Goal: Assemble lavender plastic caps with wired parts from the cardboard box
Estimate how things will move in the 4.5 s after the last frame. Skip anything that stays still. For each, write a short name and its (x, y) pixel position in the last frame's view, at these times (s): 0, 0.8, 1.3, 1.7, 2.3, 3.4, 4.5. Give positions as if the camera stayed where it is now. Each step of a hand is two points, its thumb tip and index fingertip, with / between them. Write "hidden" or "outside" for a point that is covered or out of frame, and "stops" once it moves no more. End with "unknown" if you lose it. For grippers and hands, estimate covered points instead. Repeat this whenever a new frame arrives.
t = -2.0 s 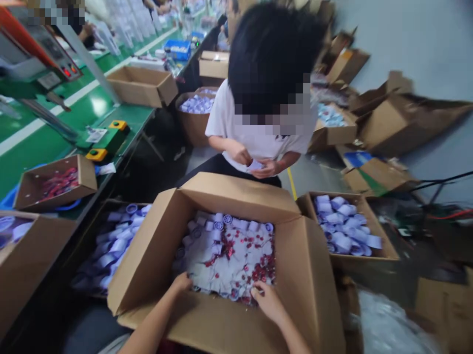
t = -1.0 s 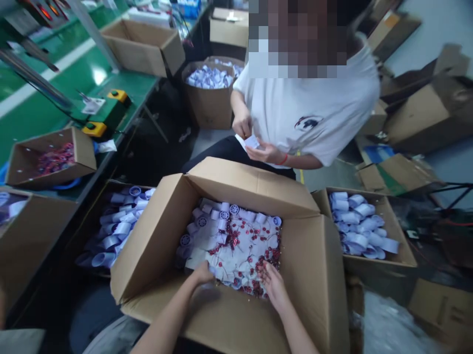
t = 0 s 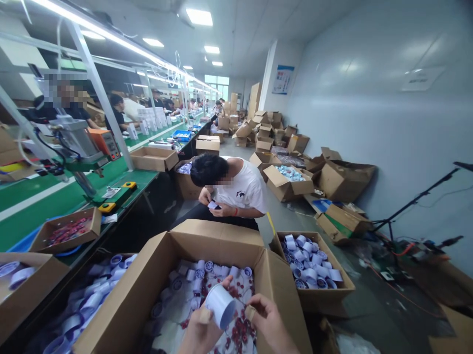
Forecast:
lavender plastic cap: (220, 306) (227, 303) (232, 297) (239, 291) (237, 287) (253, 313) (259, 311)
small red wired part: (246, 307) (253, 314) (288, 320) (272, 321) (262, 312) (255, 327) hidden
left hand: (214, 314)/(229, 277) (215, 298)/(236, 284) (224, 288)/(235, 285) (230, 286)/(239, 266) (226, 280)/(229, 263) (246, 304)/(254, 288) (253, 298)/(260, 293)
right hand: (245, 310)/(246, 310) (255, 323)/(251, 313) (291, 327)/(282, 314) (277, 323)/(271, 316) (270, 314)/(264, 308) (264, 321)/(252, 310) (262, 313)/(254, 290)

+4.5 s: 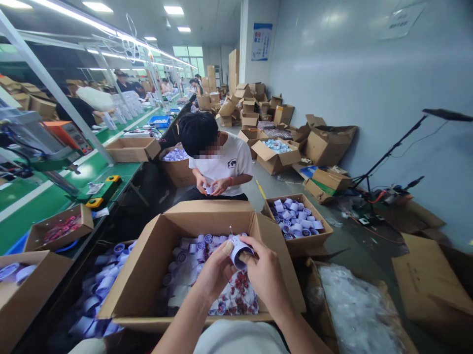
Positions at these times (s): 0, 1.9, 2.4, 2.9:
right hand: (244, 253)/(236, 239) (227, 302)/(225, 302) (235, 290)/(235, 289) (226, 278)/(227, 280)

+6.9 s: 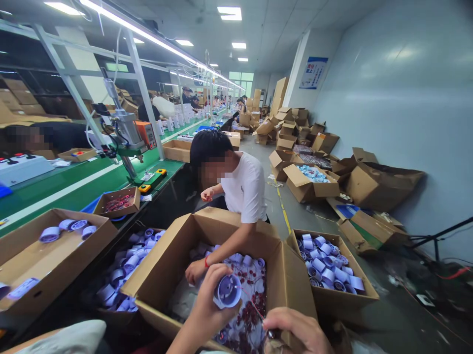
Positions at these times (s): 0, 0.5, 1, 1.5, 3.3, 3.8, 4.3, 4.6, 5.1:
lavender plastic cap: (228, 291) (232, 293) (242, 298) (253, 314) (268, 306) hidden hidden hidden hidden
small red wired part: (268, 332) (254, 335) (255, 314) hidden hidden hidden hidden hidden hidden
small red wired part: hidden hidden hidden hidden hidden hidden hidden (243, 299) (232, 272)
left hand: (233, 296)/(232, 275) (241, 295)/(230, 281) (245, 299)/(243, 283) (248, 304)/(251, 294) unknown
right hand: (269, 348)/(259, 332) (253, 350)/(242, 334) (252, 320)/(248, 313) (260, 311)/(254, 310) (266, 296)/(267, 293) (259, 283)/(257, 286) unknown

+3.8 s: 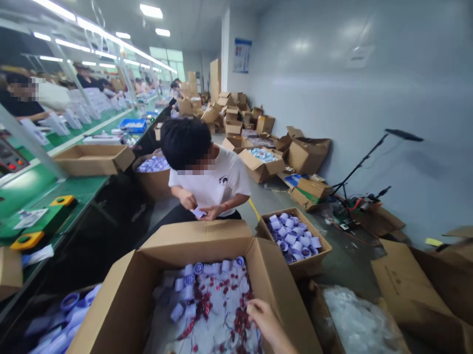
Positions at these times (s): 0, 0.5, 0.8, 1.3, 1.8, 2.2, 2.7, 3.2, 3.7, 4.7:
lavender plastic cap: hidden (183, 314) (181, 321) (181, 335) (201, 348) (208, 353) outside (223, 330) (237, 341) (258, 343)
small red wired part: hidden hidden (233, 311) (214, 304) (228, 317) (249, 353) outside outside outside hidden

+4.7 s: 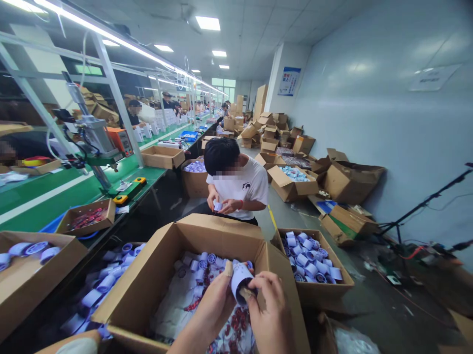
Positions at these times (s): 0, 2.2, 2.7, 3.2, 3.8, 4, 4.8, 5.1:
lavender plastic cap: hidden hidden hidden (195, 326) (193, 323) (195, 319) (182, 298) (195, 299)
small red wired part: hidden hidden hidden hidden (219, 308) (222, 303) (240, 283) (244, 293)
right hand: (249, 288)/(247, 289) (218, 325)/(214, 322) (208, 298)/(210, 295) unknown

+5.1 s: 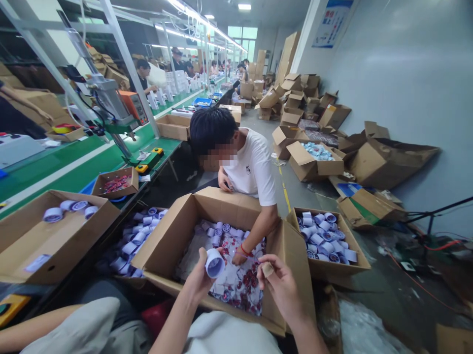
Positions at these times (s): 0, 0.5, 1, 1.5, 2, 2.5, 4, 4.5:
lavender plastic cap: (214, 264) (221, 257) (225, 258) (237, 265) (248, 274) (248, 276) hidden hidden
small red wired part: (263, 267) (268, 279) (250, 287) (252, 275) hidden hidden hidden hidden
left hand: (209, 248)/(222, 251) (215, 249)/(225, 248) (218, 242)/(234, 252) (227, 244)/(239, 263) (238, 249)/(251, 269) (248, 254)/(255, 270) (242, 268)/(240, 274) (238, 277)/(236, 284)
right hand: (264, 266)/(259, 264) (273, 285)/(264, 276) (251, 292)/(247, 283) (248, 282)/(248, 272) (255, 279)/(248, 273) (261, 276)/(253, 263) (290, 254)/(288, 249) (235, 278)/(233, 283)

